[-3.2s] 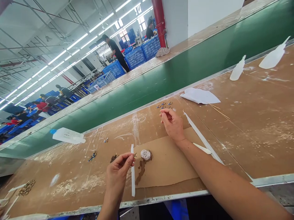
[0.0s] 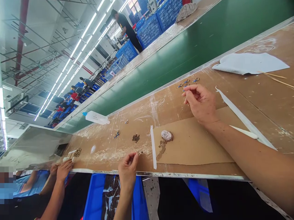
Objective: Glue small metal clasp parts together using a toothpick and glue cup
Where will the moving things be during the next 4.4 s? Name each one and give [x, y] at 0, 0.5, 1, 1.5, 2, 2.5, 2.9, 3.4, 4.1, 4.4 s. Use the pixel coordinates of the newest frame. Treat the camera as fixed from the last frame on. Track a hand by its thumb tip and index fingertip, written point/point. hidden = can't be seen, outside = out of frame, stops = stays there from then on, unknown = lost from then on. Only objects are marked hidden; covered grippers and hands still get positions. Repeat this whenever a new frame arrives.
small metal clasp: [140, 153] [141, 152] [142, 151] [142, 152] [143, 150] [142, 149] [140, 167] [169, 191] [175, 200] [181, 211]
left hand: [139, 155]/[138, 156] [140, 153]/[140, 155] [141, 152]/[140, 155] [142, 152]/[141, 154] [142, 152]/[142, 154] [140, 151]/[141, 154] [140, 176]/[137, 172] [165, 198]/[167, 198] [170, 207]/[175, 214] outside
right hand: [188, 93]/[184, 92] [187, 93]/[183, 92] [187, 93]/[183, 92] [187, 93]/[183, 92] [187, 93]/[183, 92] [187, 93]/[183, 91] [178, 123]/[171, 120] [179, 193]/[171, 193] [186, 202]/[176, 206] [188, 200]/[179, 204]

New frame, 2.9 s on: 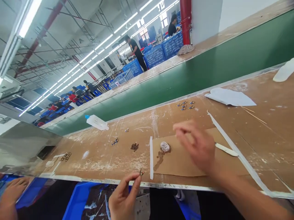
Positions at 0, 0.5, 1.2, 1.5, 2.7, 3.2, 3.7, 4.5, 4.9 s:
small metal clasp: [141, 172] [168, 193] [174, 201] [179, 210] [166, 196] [169, 199] [173, 140] [176, 106] [176, 110]
left hand: [140, 180]/[137, 177] [163, 201]/[166, 200] [168, 208]/[173, 213] outside unknown
right hand: [179, 134]/[174, 130] [176, 195]/[170, 194] [182, 203]/[174, 205] [184, 201]/[177, 202] [179, 201]/[172, 198] [177, 201]/[171, 200] [188, 141]/[181, 137] [198, 106]/[192, 106] [198, 107]/[194, 108]

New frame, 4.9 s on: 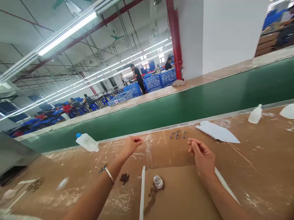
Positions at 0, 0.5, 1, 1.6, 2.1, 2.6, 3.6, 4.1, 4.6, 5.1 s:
toothpick: [189, 139] [188, 143] [188, 143] [187, 144] [186, 144] [185, 145] [185, 144] [185, 142] stops
left hand: [143, 143]/[143, 144] [118, 190]/[123, 189] [121, 187]/[124, 190] [126, 195]/[129, 200] [122, 202]/[126, 198] [122, 207]/[127, 199] [118, 160]/[118, 159] [117, 158]/[119, 159] unknown
right hand: [192, 141]/[188, 140] [190, 144]/[188, 143] [190, 146]/[189, 144] [190, 146]/[189, 144] [190, 147]/[188, 145] [189, 148]/[188, 147] [187, 147]/[187, 146] [187, 145]/[186, 144] stops

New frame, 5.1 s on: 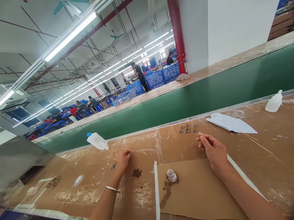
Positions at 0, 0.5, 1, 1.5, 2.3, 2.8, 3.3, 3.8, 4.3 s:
small metal clasp: [130, 152] [132, 151] [137, 150] [174, 167] [180, 168] [181, 168] [167, 171] [145, 187] [146, 185]
left hand: [129, 154]/[130, 153] [129, 154]/[130, 154] [135, 153]/[135, 152] [165, 168]/[164, 169] [171, 167]/[171, 169] [172, 167]/[172, 169] [160, 174]/[157, 174] [94, 183]/[98, 180] [137, 184]/[134, 180]

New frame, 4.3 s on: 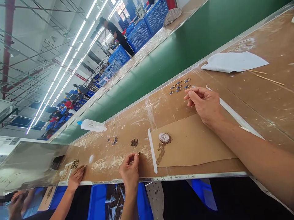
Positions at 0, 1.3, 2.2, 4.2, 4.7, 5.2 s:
small metal clasp: [139, 153] [140, 152] [167, 199] [181, 212] [179, 207] [165, 126]
tiny dark metal cap: [139, 155] [140, 154] [168, 192] [185, 205] [182, 200] hidden
left hand: [133, 154]/[130, 151] [139, 152]/[139, 154] [163, 208]/[163, 205] outside [175, 215]/[174, 219] unknown
right hand: [190, 94]/[185, 94] [190, 93]/[185, 94] [178, 203]/[169, 202] [189, 216]/[181, 217] [188, 210]/[181, 213] [189, 153]/[181, 150]

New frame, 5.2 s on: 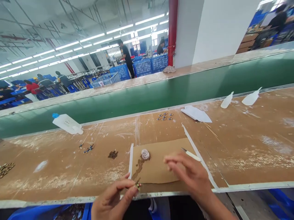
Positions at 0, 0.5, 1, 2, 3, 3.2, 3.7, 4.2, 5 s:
small metal clasp: [151, 142] [151, 117] [155, 118] stops
right hand: [168, 161]/[163, 159] [168, 122]/[164, 124] [170, 121]/[166, 122] [170, 124]/[170, 125] stops

